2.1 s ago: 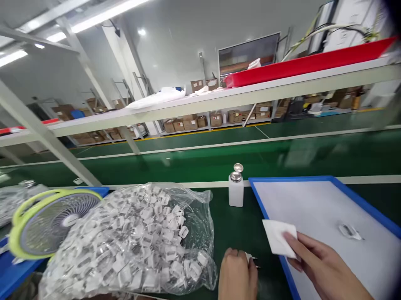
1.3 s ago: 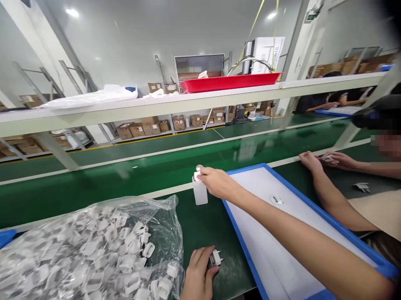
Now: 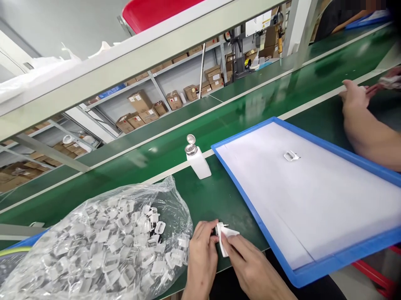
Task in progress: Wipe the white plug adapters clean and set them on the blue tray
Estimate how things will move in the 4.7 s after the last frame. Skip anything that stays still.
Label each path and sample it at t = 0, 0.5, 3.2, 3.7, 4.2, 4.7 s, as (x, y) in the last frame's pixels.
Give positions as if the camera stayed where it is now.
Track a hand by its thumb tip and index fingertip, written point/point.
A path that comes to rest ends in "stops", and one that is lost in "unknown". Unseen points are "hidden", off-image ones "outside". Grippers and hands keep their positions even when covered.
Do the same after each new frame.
white wiping cloth: (227, 237) (221, 228) hidden hidden (242, 231) (232, 226)
white plug adapter: (217, 231) (217, 239) (265, 148) (265, 148) hidden hidden
left hand: (209, 238)/(221, 225) (205, 241)/(222, 231) (170, 228)/(183, 205) (172, 232)/(189, 219) (224, 239)/(223, 214) (216, 234)/(231, 222)
right hand: (236, 252)/(216, 232) (224, 228)/(227, 248) unknown

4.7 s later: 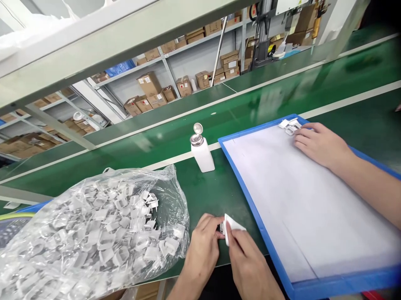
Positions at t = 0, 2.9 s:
white plug adapter: (223, 227) (281, 178)
left hand: (213, 230)/(231, 221) (286, 176)/(284, 182)

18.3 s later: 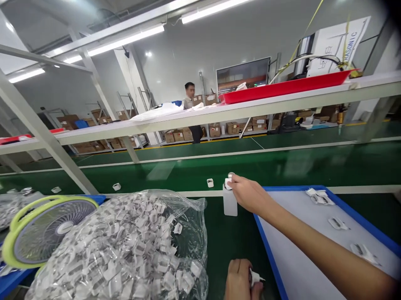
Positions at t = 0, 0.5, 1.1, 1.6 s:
white wiping cloth: (228, 182) (229, 183) (248, 240) (274, 294)
white plug adapter: (255, 277) (252, 278) (243, 266) (266, 288)
left hand: (254, 295)/(256, 272) (248, 294)/(255, 270) (240, 278)/(244, 255) (258, 291)/(266, 279)
right hand: (230, 194)/(229, 188) (230, 195)/(229, 187) (255, 244)/(244, 245) (274, 289)/outside

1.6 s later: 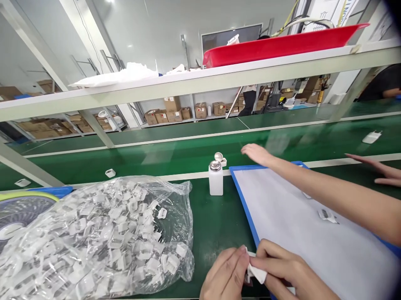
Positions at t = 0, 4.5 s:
white plug adapter: (249, 265) (289, 263)
left hand: (242, 268)/(250, 257) (288, 265)/(291, 253)

